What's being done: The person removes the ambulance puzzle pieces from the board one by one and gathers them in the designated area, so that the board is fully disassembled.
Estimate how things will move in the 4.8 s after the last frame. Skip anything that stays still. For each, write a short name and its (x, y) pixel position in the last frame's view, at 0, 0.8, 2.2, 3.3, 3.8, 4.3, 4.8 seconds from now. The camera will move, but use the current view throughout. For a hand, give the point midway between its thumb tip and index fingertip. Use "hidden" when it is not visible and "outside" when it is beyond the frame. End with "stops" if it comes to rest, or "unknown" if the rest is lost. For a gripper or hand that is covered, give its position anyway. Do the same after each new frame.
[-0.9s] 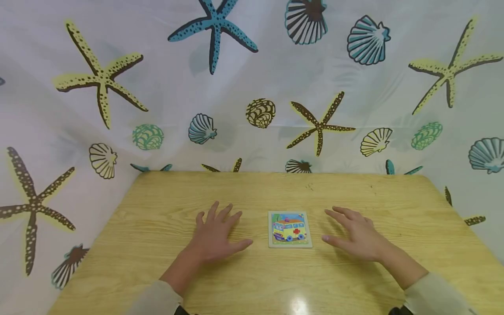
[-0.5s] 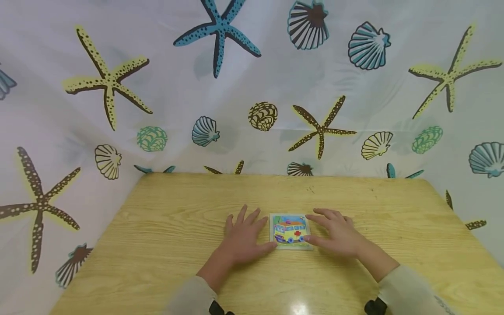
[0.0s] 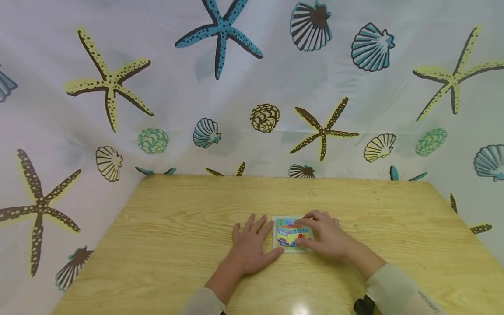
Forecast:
green tree puzzle piece: (281, 222) (281, 223) (284, 223) (318, 219) (317, 223) hidden hidden
right hand: (277, 224) (263, 220) (263, 218) (297, 213) (297, 216) (276, 214) (268, 219)

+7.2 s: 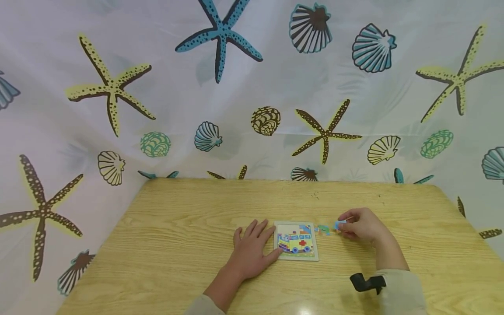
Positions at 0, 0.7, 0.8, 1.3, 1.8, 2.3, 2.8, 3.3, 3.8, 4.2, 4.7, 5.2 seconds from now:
blue and orange corner puzzle piece: (305, 229) (305, 229) (305, 229) (305, 229) (305, 229) (306, 229) (307, 227) (313, 226) (333, 223) (349, 223) (360, 226) (363, 230)
right hand: (316, 218) (320, 220) (319, 218) (296, 216) (283, 222) (281, 226) (283, 221) (296, 215) (312, 212) (326, 213) (336, 214) (341, 221)

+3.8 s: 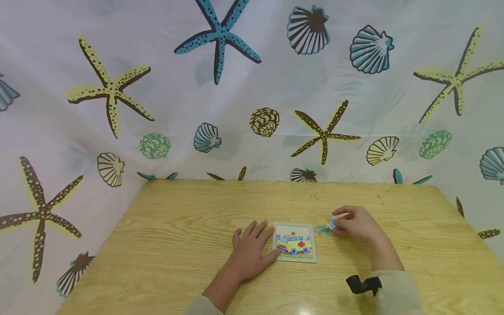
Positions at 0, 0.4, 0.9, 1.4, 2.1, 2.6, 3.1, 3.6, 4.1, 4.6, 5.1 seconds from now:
blue and orange corner puzzle piece: (332, 223) (348, 224) (359, 226) (362, 230) stops
right hand: (312, 212) (325, 213) (335, 215) (340, 221) (320, 212) (291, 214) (276, 223) (271, 228) stops

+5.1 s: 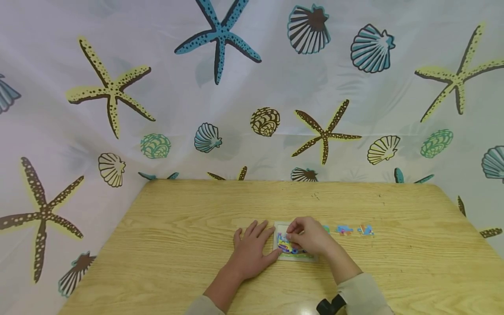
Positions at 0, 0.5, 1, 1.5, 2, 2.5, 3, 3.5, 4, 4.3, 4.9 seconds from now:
ambulance windshield puzzle piece: (283, 237) (285, 237) (289, 237) (306, 235) (323, 238) (325, 241) (323, 241) hidden hidden hidden hidden
right hand: (271, 227) (272, 226) (275, 224) (289, 225) (302, 227) (305, 230) (306, 231) (300, 230) (280, 225) stops

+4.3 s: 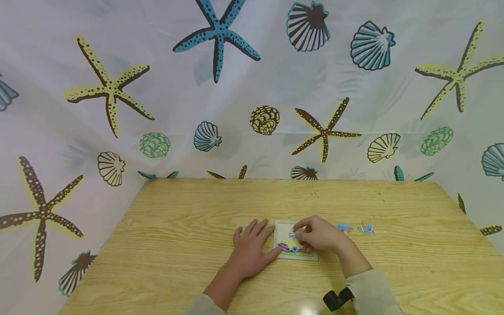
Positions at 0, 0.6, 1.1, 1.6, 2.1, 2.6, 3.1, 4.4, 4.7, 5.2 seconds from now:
yellow center puzzle piece with window: (293, 237) (296, 235) (298, 235) (303, 232) (312, 231) (326, 229) (340, 232) (346, 239) stops
right hand: (277, 225) (278, 225) (281, 224) (284, 223) (292, 222) (308, 218) (318, 222) (329, 230) (328, 228) (321, 218)

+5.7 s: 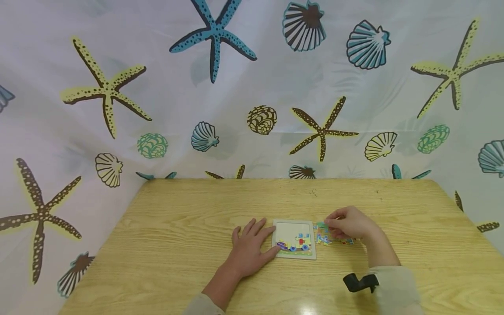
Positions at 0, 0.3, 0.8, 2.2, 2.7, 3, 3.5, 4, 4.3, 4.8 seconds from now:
red cross puzzle piece: (303, 239) (303, 239) (303, 239) (303, 238) (312, 230) (333, 227) (361, 231) (368, 238) (367, 238) hidden
right hand: (305, 216) (295, 222) (288, 226) (288, 229) (294, 223) (313, 219) (336, 222) (343, 228) (340, 229) (305, 224)

